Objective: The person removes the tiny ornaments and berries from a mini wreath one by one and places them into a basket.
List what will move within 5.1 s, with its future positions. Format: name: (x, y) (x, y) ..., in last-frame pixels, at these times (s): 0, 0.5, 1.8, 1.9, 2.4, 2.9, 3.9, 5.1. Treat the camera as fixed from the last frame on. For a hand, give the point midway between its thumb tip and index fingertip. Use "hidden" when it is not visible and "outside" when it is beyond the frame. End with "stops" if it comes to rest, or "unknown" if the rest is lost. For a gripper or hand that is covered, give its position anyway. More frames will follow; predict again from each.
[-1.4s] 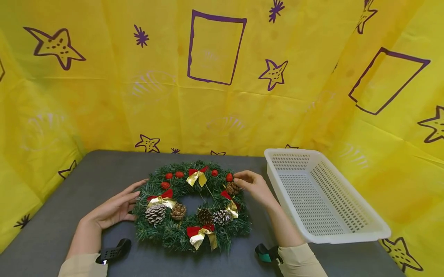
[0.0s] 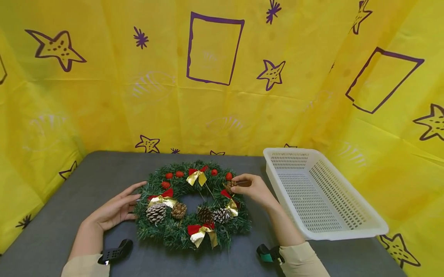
small golden-brown pine cone: (232, 185) (232, 182) (235, 155) (236, 151) (250, 135) (266, 134) (294, 148) (290, 159)
right hand: (229, 186) (229, 182) (233, 152) (235, 147) (250, 130) (267, 130) (295, 145) (290, 156)

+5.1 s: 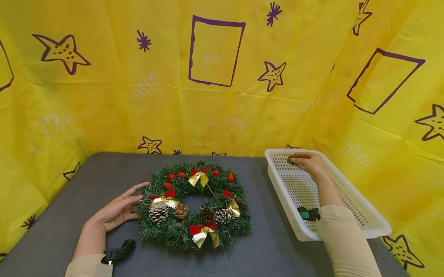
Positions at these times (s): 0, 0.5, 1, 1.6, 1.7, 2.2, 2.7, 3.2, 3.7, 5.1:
small golden-brown pine cone: (291, 159) (280, 174) stops
right hand: (292, 156) (294, 156) (295, 155) (296, 148) (296, 146) (291, 138) (270, 135) (247, 150) (231, 168) (223, 215)

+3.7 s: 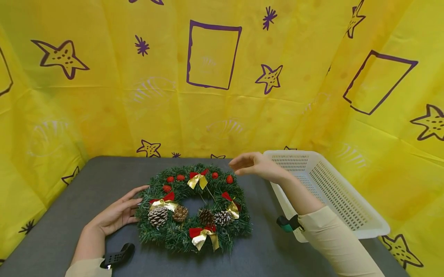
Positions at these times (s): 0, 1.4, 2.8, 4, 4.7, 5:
white-frosted pine cone: (222, 219) (222, 219) (223, 216) (230, 198) (239, 182) (246, 175)
right hand: (229, 170) (223, 217) (223, 217) (228, 198) (238, 182) (247, 175)

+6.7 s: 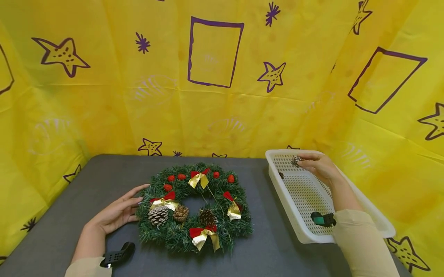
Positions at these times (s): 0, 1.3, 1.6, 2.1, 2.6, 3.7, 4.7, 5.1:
white-frosted pine cone: (296, 161) (294, 176) stops
right hand: (297, 159) (307, 157) (306, 156) (306, 151) (298, 147) (269, 145) (236, 170) (218, 186)

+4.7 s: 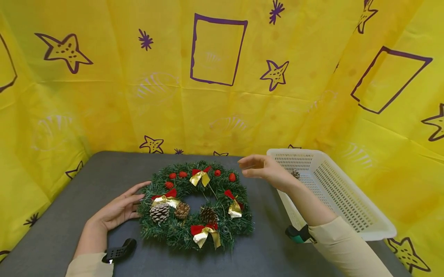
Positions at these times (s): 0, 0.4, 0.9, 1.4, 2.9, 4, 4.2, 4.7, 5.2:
dark brown pine cone: (209, 215) (209, 215) (209, 215) (209, 215) (209, 215) (212, 200) (214, 193) (222, 181) (237, 163)
right hand: (238, 169) (220, 184) (209, 198) (204, 207) (205, 219) (208, 202) (210, 195) (219, 181) (235, 164)

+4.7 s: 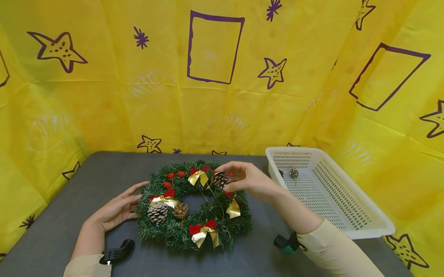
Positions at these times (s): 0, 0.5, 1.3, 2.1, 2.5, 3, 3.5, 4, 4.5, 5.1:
dark brown pine cone: (221, 180) (236, 162) (267, 149) (289, 148) (298, 150) (306, 151) (315, 153) (321, 154) (323, 157) (311, 178)
right hand: (217, 181) (233, 163) (265, 149) (288, 148) (297, 149) (306, 150) (313, 151) (319, 151) (320, 153) (323, 157)

